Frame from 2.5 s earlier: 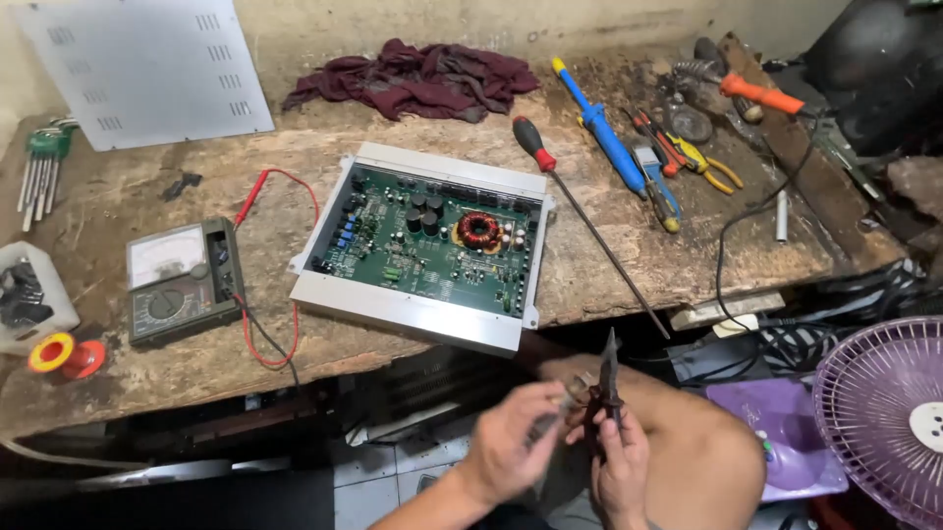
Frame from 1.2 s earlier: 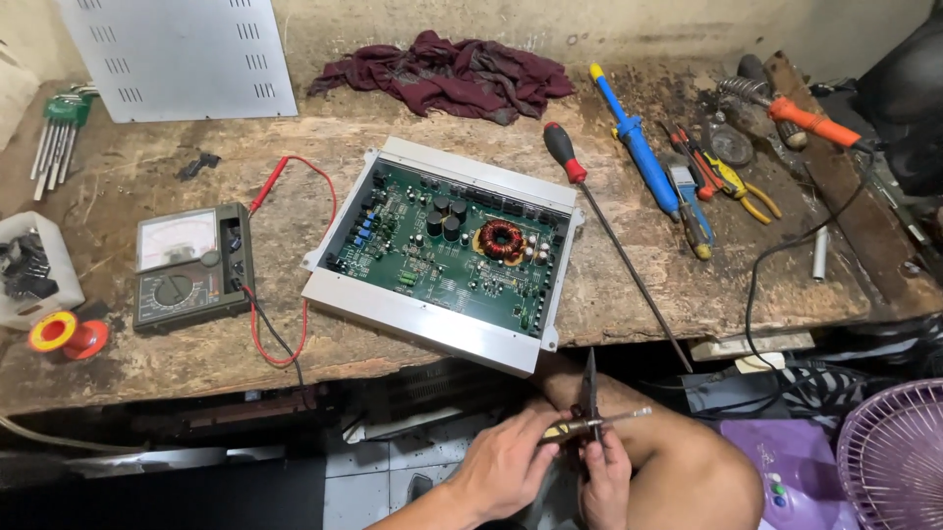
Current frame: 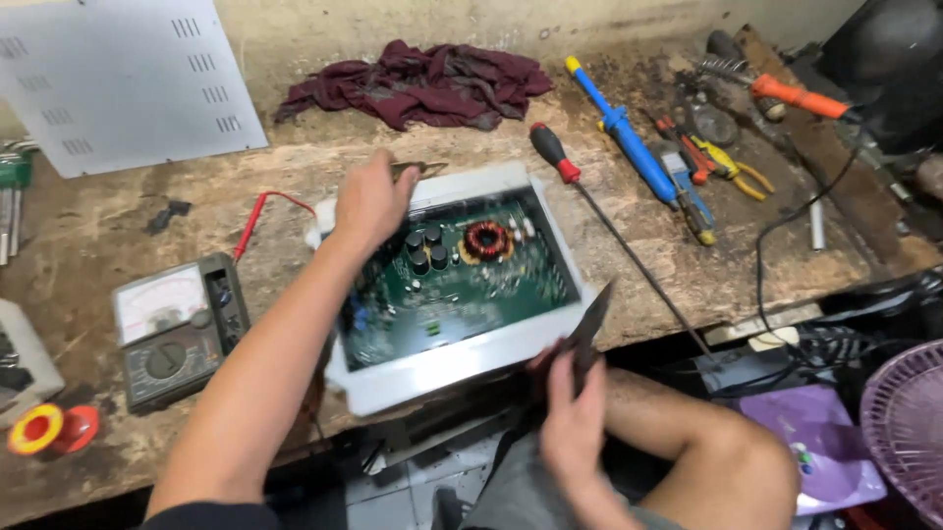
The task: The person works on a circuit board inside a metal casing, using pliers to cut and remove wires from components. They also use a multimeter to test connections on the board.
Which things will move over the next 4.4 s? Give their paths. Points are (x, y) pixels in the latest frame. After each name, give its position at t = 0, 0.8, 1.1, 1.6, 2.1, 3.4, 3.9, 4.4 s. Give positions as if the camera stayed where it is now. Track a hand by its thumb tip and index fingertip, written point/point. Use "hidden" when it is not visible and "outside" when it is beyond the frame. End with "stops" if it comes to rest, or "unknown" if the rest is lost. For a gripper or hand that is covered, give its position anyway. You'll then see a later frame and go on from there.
metal casing with green circuit board: (454, 284) (495, 272) stops
dark-handled long-nose pliers: (581, 342) (550, 170) (549, 167) (550, 166) (551, 167) (496, 289) (485, 323) (521, 348)
small yellow-handled screwdriver: (410, 168) (408, 269) (415, 237) (432, 263) (439, 269) (432, 261) stops
left hand: (414, 167)/(391, 176) (409, 285)/(417, 261) (425, 280)/(448, 250) (421, 264)/(439, 252) (419, 259)/(437, 248) (416, 246)/(426, 233) (415, 250)/(428, 237) (414, 242)/(428, 232)
right hand: (566, 357)/(555, 355) (548, 199)/(561, 188) (544, 198)/(560, 190) (546, 196)/(561, 193) (547, 200)/(563, 193) (502, 275)/(494, 260) (500, 296)/(489, 287) (495, 314)/(509, 312)

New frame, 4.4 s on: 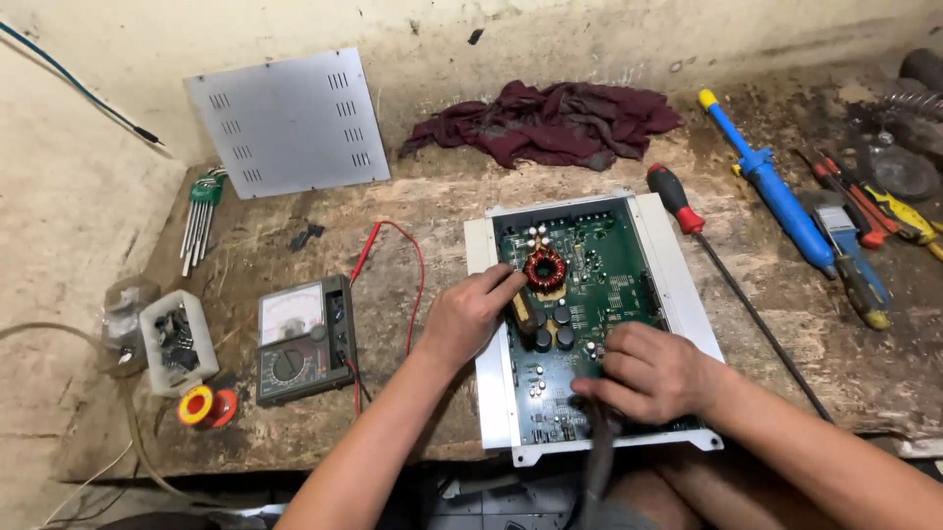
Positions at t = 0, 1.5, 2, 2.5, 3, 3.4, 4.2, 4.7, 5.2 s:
dark-handled long-nose pliers: (601, 424) (536, 245) (534, 248) (536, 246) (540, 244) (546, 239) stops
small yellow-handled screwdriver: (522, 309) (481, 282) (493, 288) (456, 252) (466, 236) (462, 236) (464, 240) stops
left hand: (504, 288)/(519, 279) (482, 281)/(490, 263) (483, 276)/(498, 266) (463, 240)/(464, 227) (477, 235)/(478, 224) (473, 233)/(469, 219) (478, 239)/(469, 228) stops
right hand: (576, 382)/(592, 381) (542, 255)/(552, 262) (539, 259)/(549, 263) (546, 254)/(556, 260) (550, 249)/(564, 253) (558, 244)/(568, 252) (555, 243)/(566, 251) (547, 252)/(567, 253) (525, 220)/(542, 241)

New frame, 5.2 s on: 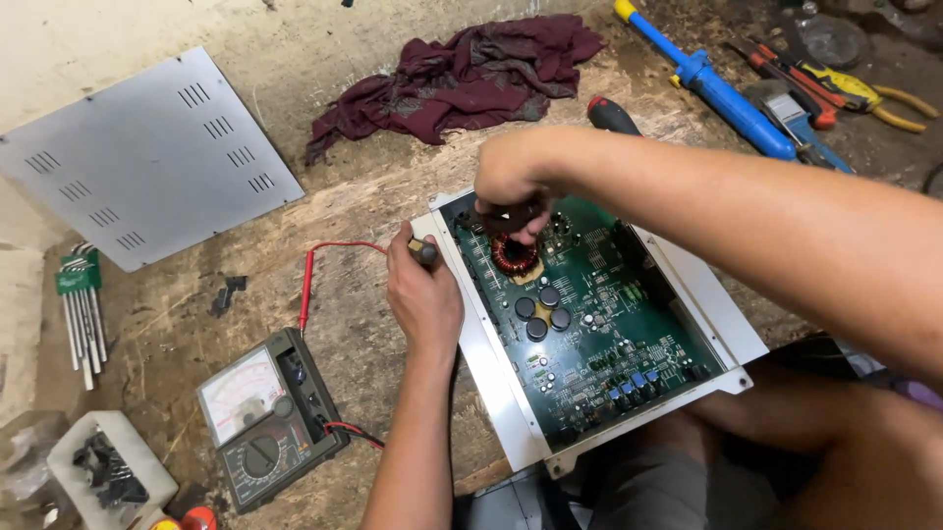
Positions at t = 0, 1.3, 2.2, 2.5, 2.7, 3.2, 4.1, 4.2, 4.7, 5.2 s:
metal casing with green circuit board: (579, 306) (576, 301) (572, 306) (572, 306) (572, 306) (572, 306) (572, 306) (572, 306) (579, 302) (559, 255)
dark-handled long-nose pliers: (501, 219) (515, 221) (729, 276) (723, 262) (716, 263) (681, 306) (633, 260) (651, 259) (797, 330) (692, 163)
small yellow-handled screwdriver: (423, 252) (420, 248) (576, 271) (558, 245) (559, 238) (557, 229) (565, 225) (567, 234) (439, 187) (431, 172)
left hand: (430, 243)/(413, 232) (427, 242)/(408, 227) (598, 251)/(549, 239) (531, 242)/(521, 232) (525, 240)/(522, 234) (526, 241)/(522, 233) (539, 231)/(526, 226) (539, 231)/(526, 224) (445, 193)/(435, 193) (478, 170)/(460, 176)
right hand: (480, 206)/(506, 225) (528, 216)/(559, 237) (775, 293)/(749, 326) (762, 292)/(734, 326) (753, 293)/(719, 319) (686, 280)/(689, 293) (625, 264)/(619, 283) (648, 264)/(638, 282) (734, 361)/(736, 347) (669, 200)/(683, 201)

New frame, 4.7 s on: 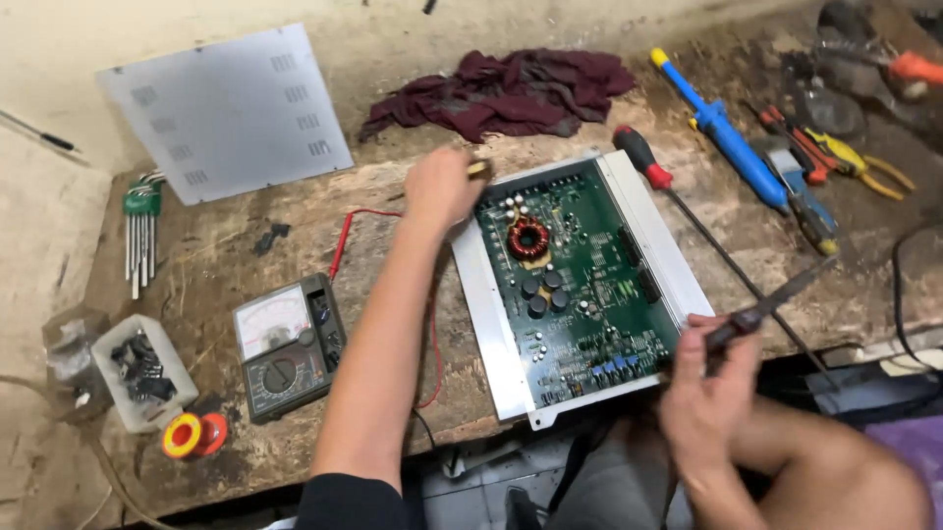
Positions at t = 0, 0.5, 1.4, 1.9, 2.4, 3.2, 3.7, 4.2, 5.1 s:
metal casing with green circuit board: (578, 283) (567, 240) (588, 240) stops
dark-handled long-nose pliers: (751, 317) (690, 180) (672, 198) (678, 192) (679, 188) (676, 179) (589, 169) (620, 154) (627, 159)
small yellow-handled screwdriver: (474, 171) (475, 148) (550, 149) (553, 161) (560, 168) (552, 170) (543, 170) (544, 170) (551, 171)
left hand: (479, 176)/(470, 176) (514, 153)/(498, 157) (558, 156)/(553, 173) (564, 169)/(549, 176) (570, 170)/(564, 189) (558, 178)/(558, 191) (559, 179)/(552, 192) stops
right hand: (698, 336)/(702, 329) (667, 208)/(679, 212) (656, 210)/(678, 216) (660, 212)/(674, 214) (658, 210)/(675, 215) (658, 208)/(677, 220) (595, 184)/(587, 194) (614, 161)/(607, 177) (620, 166)/(609, 179)

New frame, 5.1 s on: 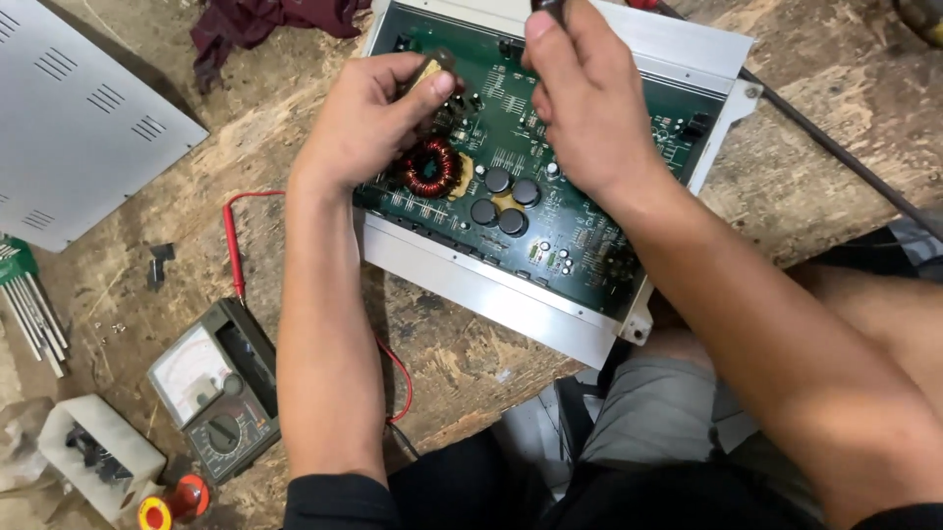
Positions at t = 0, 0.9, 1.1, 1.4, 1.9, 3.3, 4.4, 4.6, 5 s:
metal casing with green circuit board: (538, 165) (533, 166) (533, 166) (533, 166) (533, 166) (486, 263) (491, 266) stops
dark-handled long-nose pliers: (548, 6) outside (633, 57) (629, 67) (618, 89) (651, 308) (658, 303) stops
small yellow-handled screwdriver: (432, 72) (482, 132) (503, 198) (507, 212) (505, 216) (339, 387) (391, 319) (395, 323) (384, 329)
left hand: (452, 83)/(444, 111) (523, 133)/(489, 151) (512, 204)/(492, 201) (517, 204)/(494, 218) (515, 223)/(501, 214) (354, 336)/(339, 324) (371, 334)/(385, 280) (368, 334)/(383, 282) (391, 317)/(381, 290)
right hand: (539, 26)/(531, 54) (585, 6)/(565, 37) (619, 91)/(591, 118) (635, 109)/(617, 146) (620, 136)/(608, 156) (646, 330)/(681, 298) (645, 333)/(683, 285) stops

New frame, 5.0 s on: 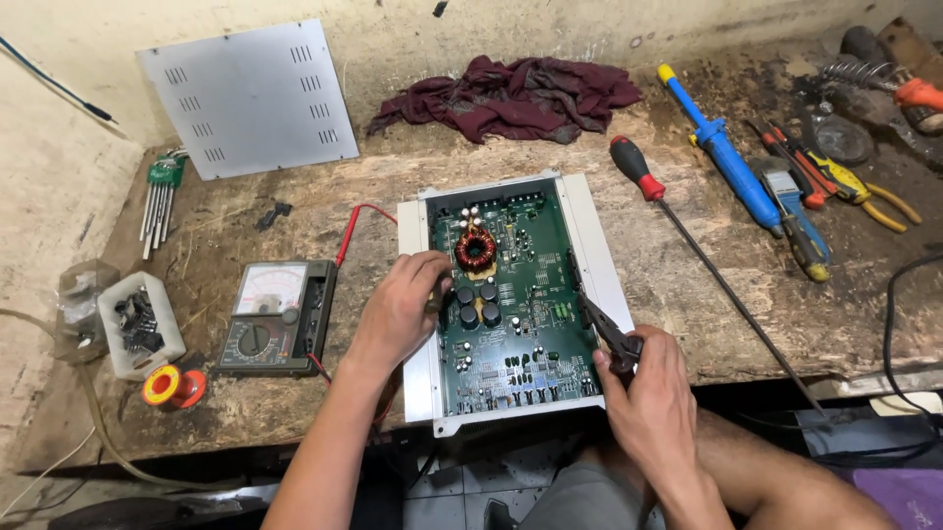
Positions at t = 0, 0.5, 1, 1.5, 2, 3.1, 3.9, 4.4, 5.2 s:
dark-handled long-nose pliers: (616, 340) (617, 340) (502, 345) (470, 313) (475, 326) (467, 352) (466, 335) (465, 336) (464, 309)
left hand: (441, 292)/(451, 265) (428, 298)/(451, 266) (456, 276)/(452, 268) (461, 275)/(460, 260) (459, 272)/(461, 264) (460, 270)/(464, 264) stops
right hand: (603, 358)/(633, 339) (605, 358)/(634, 337) (524, 351)/(513, 306) (483, 326)/(489, 292) (483, 332)/(477, 291) (487, 354)/(480, 317) (490, 337)/(479, 304) (489, 338)/(479, 305) (488, 321)/(487, 281)

